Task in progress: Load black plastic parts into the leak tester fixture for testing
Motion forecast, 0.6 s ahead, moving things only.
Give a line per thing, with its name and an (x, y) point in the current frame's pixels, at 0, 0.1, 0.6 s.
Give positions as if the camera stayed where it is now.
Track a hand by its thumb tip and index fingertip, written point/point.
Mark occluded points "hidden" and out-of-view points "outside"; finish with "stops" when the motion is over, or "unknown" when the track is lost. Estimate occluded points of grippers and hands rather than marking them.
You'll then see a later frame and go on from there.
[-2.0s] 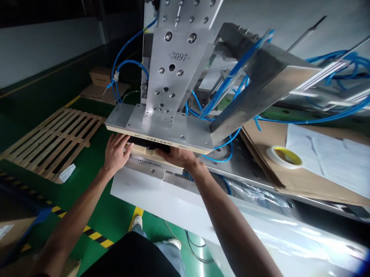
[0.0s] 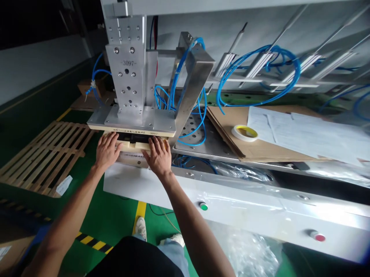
left hand: (121, 144)/(119, 135) (121, 144)/(119, 135) (121, 182)/(119, 171)
right hand: (142, 149)/(148, 138) (142, 148)/(148, 137) (168, 213)/(165, 202)

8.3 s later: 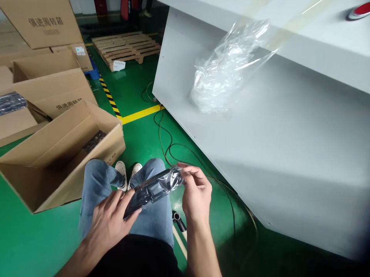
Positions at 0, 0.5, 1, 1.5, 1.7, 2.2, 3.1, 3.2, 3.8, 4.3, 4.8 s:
black plastic part in clear bag: (149, 192) (130, 184) (139, 177) (155, 177) (153, 174) (157, 171) (120, 182) (113, 178) (97, 164) (105, 163) (93, 168)
left hand: (136, 205)/(134, 190) (127, 192)/(136, 190) (132, 194)/(134, 183) (139, 229)/(132, 203) (137, 219)/(138, 207) (129, 227)/(140, 221) (120, 166)/(129, 167) (114, 163)/(121, 163) (107, 170)/(111, 159) (115, 179)/(122, 174) (91, 170)/(105, 161)
right hand: (183, 166)/(183, 172) (151, 182)/(148, 168) (138, 183)/(136, 175) (154, 171)/(145, 166) (154, 171)/(146, 167) (158, 172)/(152, 171) (130, 182)/(132, 175) (133, 186)/(134, 180) (128, 203)/(128, 201) (128, 196)/(123, 192) (130, 200)/(131, 194)

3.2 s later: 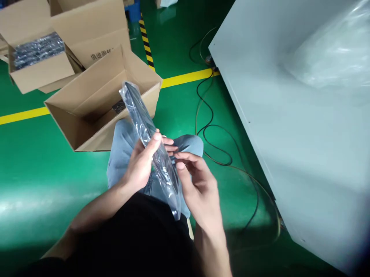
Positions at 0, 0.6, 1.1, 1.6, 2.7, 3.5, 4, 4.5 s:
black plastic part in clear bag: (151, 146) (136, 127) (144, 128) (131, 130) (67, 164) (132, 127) (148, 138) (150, 141)
left hand: (159, 129)/(161, 132) (151, 136)/(152, 124) (157, 150)/(161, 144) (130, 132)/(143, 125) (80, 206)/(109, 130) (135, 124)/(142, 126) (142, 132)/(149, 139) (138, 129)/(152, 138)
right hand: (175, 163)/(176, 155) (167, 179)/(167, 177) (165, 171)/(161, 165) (167, 175)/(170, 170) (181, 181)/(180, 193) (168, 175)/(173, 165) (174, 169)/(171, 170) (175, 166)/(173, 168)

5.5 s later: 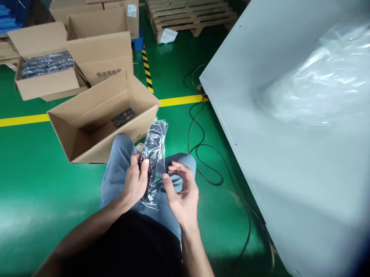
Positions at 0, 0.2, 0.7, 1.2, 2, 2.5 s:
black plastic part in clear bag: (151, 162) (158, 166) (159, 175) (162, 181) (156, 183) (158, 192)
left hand: (146, 158)/(146, 157) (151, 166)/(150, 163) (150, 168)/(150, 167) (152, 174)/(152, 171) (148, 173)/(150, 171) (150, 178)/(152, 180)
right hand: (165, 170)/(168, 163) (174, 161)/(173, 160) (182, 164)/(186, 158) (194, 160)/(190, 161) (186, 162)/(187, 157) (198, 163)/(195, 162)

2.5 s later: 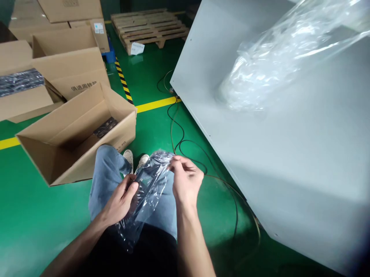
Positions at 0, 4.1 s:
black plastic part in clear bag: (143, 192) (156, 178)
left hand: (134, 181)/(138, 182) (137, 190)/(145, 181)

